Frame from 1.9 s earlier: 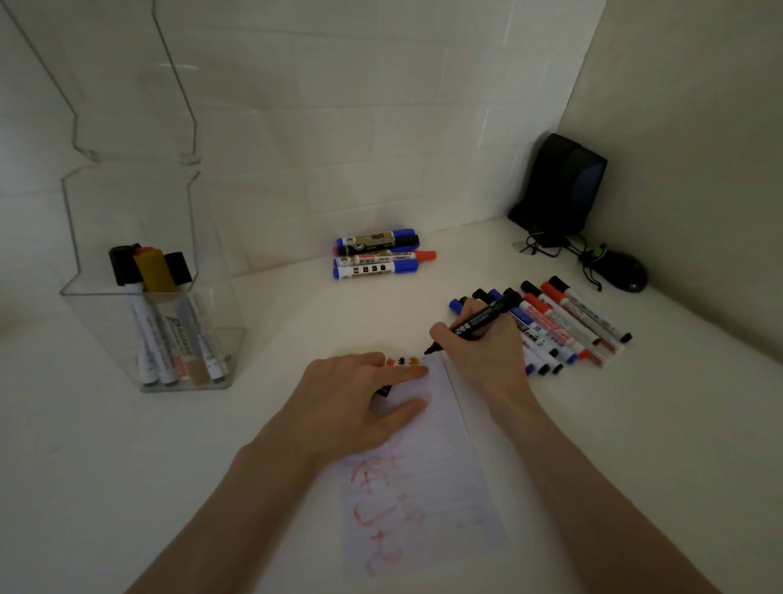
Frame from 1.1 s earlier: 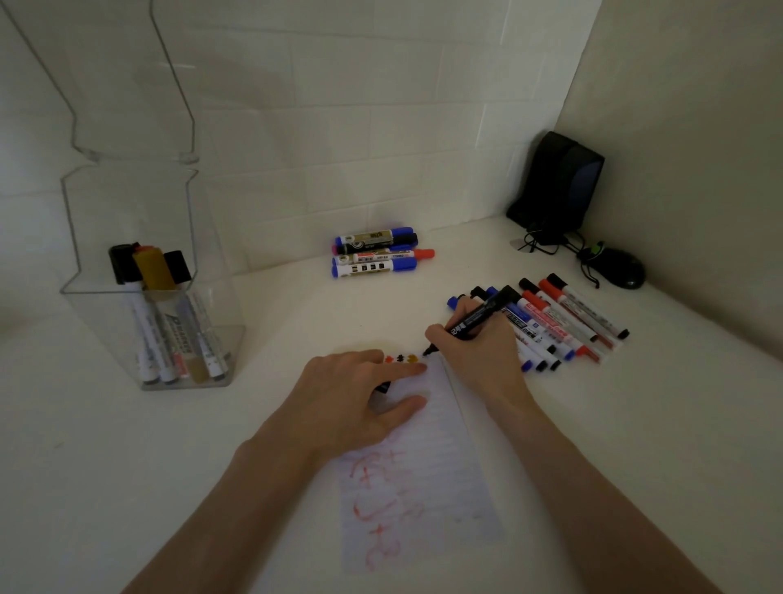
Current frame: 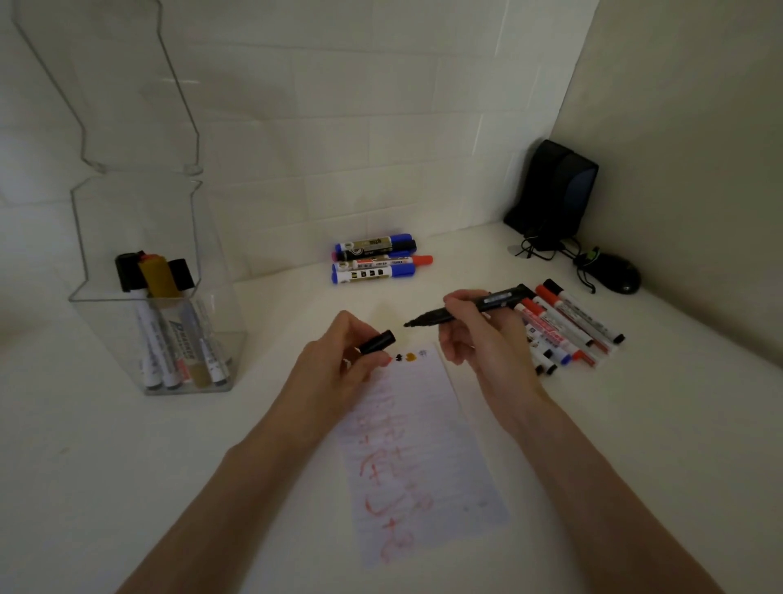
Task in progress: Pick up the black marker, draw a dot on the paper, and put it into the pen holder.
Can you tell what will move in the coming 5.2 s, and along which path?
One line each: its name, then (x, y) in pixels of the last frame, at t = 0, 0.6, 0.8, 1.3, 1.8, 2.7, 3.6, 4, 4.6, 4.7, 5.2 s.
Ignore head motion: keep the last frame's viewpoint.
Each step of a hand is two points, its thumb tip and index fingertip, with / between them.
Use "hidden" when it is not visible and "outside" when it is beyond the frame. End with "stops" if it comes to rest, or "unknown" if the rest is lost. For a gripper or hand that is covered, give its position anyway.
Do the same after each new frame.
black marker: (470, 307) (424, 334) (423, 339) (413, 343) (444, 338) (458, 350) (407, 341) (382, 312) (116, 241) (153, 281) (182, 323)
left hand: (385, 351)/(377, 340) (372, 338)/(382, 331) (369, 338)/(381, 334) (363, 337)/(379, 337) (378, 336)/(382, 303) (357, 341)/(370, 329) (383, 349)/(381, 319) (352, 312)/(350, 300) (94, 198)/(34, 153) (149, 240)/(112, 207) (127, 246)/(122, 234)
right hand: (452, 303)/(441, 305) (428, 318)/(408, 322) (430, 334)/(415, 329) (415, 338)/(406, 342) (440, 340)/(442, 335) (452, 348)/(459, 341) (416, 331)/(403, 323) (441, 309)/(433, 298) (420, 322)/(411, 315) (419, 324)/(409, 317) (390, 301)/(387, 268)

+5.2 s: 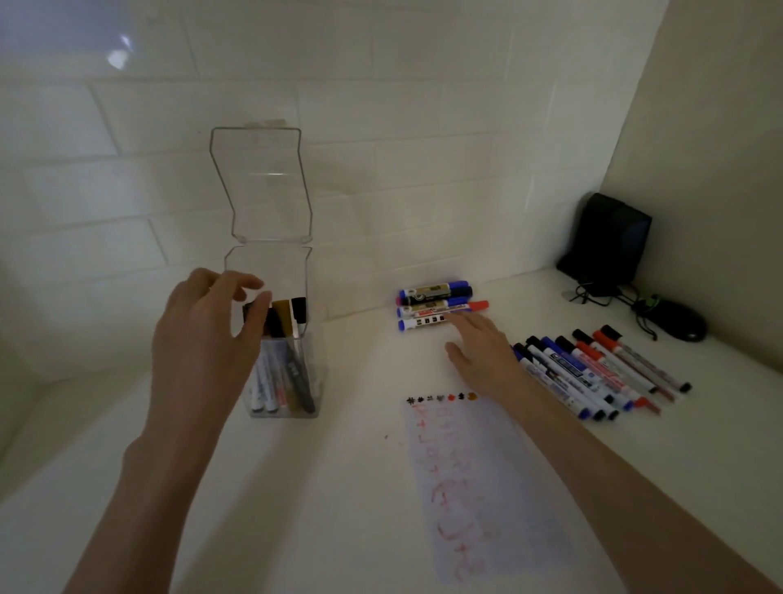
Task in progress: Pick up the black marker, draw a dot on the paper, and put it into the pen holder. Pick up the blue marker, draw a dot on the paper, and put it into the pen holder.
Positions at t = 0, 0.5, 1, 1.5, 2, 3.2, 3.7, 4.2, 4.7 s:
thick blue marker with gold label: (433, 321) (438, 329) (496, 354) (497, 363) (519, 360) (455, 380) (468, 372) (469, 355) (426, 376)
left hand: (262, 298)/(258, 289) (394, 353)/(408, 342) (463, 372)/(463, 382) (467, 367)/(463, 406) (422, 422)/(404, 394) (427, 427)/(407, 396) (426, 423)/(404, 374) (394, 381)/(392, 373) (392, 374)/(398, 372)
right hand: (451, 343)/(448, 313) (437, 337)/(440, 325) (473, 346)/(478, 374) (487, 344)/(477, 372) (488, 350)/(489, 356) (429, 381)/(442, 388) (441, 368)/(445, 373) (442, 343)/(447, 350) (448, 357)/(433, 382)

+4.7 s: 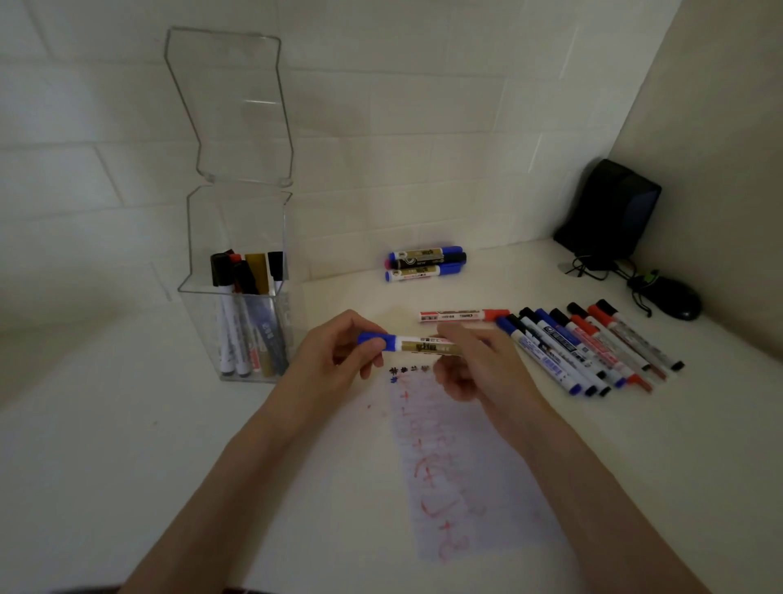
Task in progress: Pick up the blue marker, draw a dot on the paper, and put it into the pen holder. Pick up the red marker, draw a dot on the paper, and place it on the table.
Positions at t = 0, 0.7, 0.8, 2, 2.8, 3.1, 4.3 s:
thick blue marker with gold label: (416, 344) (378, 316) (313, 272) hidden (255, 320) stops
red marker: (462, 316) (462, 316) (462, 316) (458, 330) (463, 320) (521, 302) (447, 346)
left hand: (378, 340)/(386, 339) (365, 291)/(358, 285) (299, 240)/(295, 227) (263, 271)/(280, 254) (428, 347)/(418, 348) (407, 346)/(396, 383) (416, 406)/(398, 366)
right hand: (441, 324)/(423, 351) (446, 296)/(418, 318) (453, 294)/(422, 316) (472, 343)/(463, 317) (447, 307)/(441, 326) (516, 280)/(502, 303) (416, 343)/(440, 361)

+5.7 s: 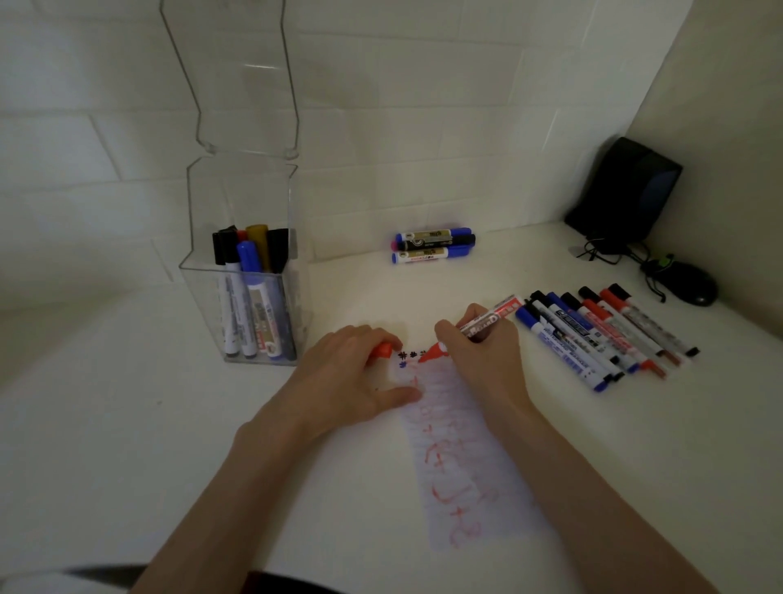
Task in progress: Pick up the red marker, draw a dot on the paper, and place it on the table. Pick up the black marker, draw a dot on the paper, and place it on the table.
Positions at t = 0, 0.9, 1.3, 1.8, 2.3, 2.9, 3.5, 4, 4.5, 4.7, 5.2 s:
red marker: (471, 329) (462, 323) (466, 307) (552, 332) (555, 345) stops
black marker with white label: (437, 242) (437, 242) (437, 242) (437, 242) (437, 242) (429, 246) (430, 265) (456, 314) (485, 312) (464, 329) (458, 334)
left hand: (421, 389)/(404, 337) (387, 329)/(401, 325) (389, 315)/(401, 306) (397, 338)/(407, 322) (388, 339)/(406, 330) (376, 340)/(400, 326) (402, 318)/(390, 280) (410, 338)/(398, 352) (387, 336)/(389, 318) (381, 342)/(401, 328) (416, 374)/(396, 350)
right hand: (444, 328)/(463, 341) (469, 317)/(436, 345) (457, 298)/(437, 337) (531, 351)/(538, 344) (508, 315)/(513, 293) (445, 265)/(428, 245) (433, 248)/(438, 251) (446, 300)/(440, 328) (446, 304)/(456, 318) (433, 327)/(445, 338) (427, 333)/(445, 347)

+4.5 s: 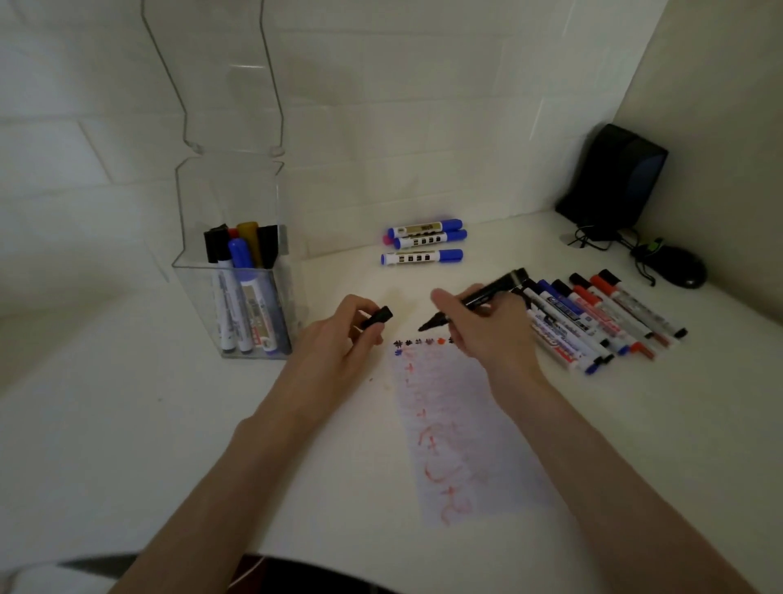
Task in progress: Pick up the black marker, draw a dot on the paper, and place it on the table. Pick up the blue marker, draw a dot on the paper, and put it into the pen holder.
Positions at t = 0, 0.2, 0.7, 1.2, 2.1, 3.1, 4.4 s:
black marker with white label: (473, 300) (453, 317) (447, 321) (452, 318) (474, 293) (429, 314) (515, 323)
left hand: (380, 327)/(381, 309) (374, 333)/(393, 319) (409, 363)/(389, 341) (410, 361)/(388, 339) (373, 323)/(382, 299) (379, 319)/(389, 313) (401, 335)/(411, 321)
right hand: (437, 294)/(447, 307) (424, 317)/(437, 327) (419, 323)/(437, 336) (424, 320)/(441, 332) (443, 286)/(452, 289) (428, 310)/(418, 300) (497, 322)/(500, 299)

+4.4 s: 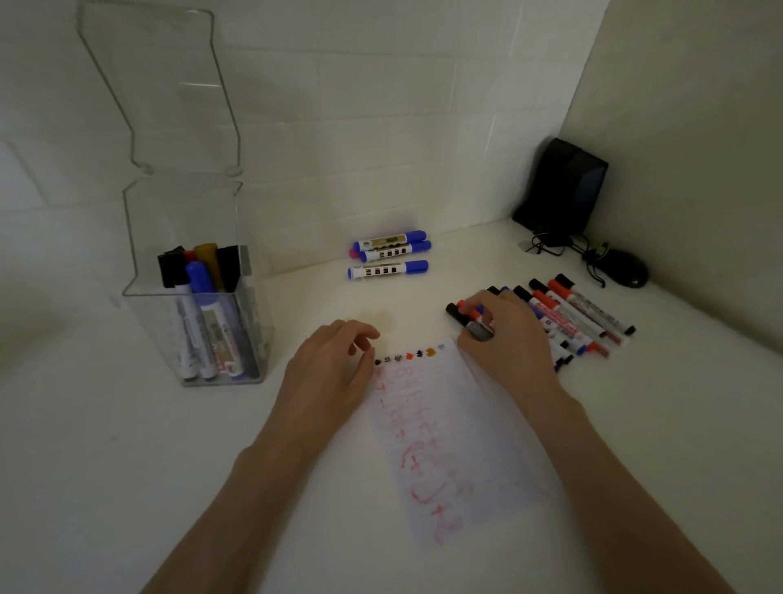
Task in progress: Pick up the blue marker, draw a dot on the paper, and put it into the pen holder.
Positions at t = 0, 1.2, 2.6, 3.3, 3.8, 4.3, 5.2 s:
black marker with white label: (481, 332) (491, 355) stops
thick blue marker with gold label: (388, 269) (409, 310) (417, 329) (421, 330) (448, 309) (419, 315) (377, 330)
left hand: (371, 350)/(380, 335) (382, 349)/(374, 355) (389, 393)/(364, 368) (390, 393)/(365, 365) (338, 342)/(344, 325) (352, 347)/(355, 335) (344, 334)/(351, 322)
right hand: (464, 331)/(466, 308) (395, 305)/(396, 331) (390, 344)/(418, 350) (391, 341)/(413, 349) (411, 295)/(425, 310) (401, 302)/(394, 311) (383, 332)/(373, 320)

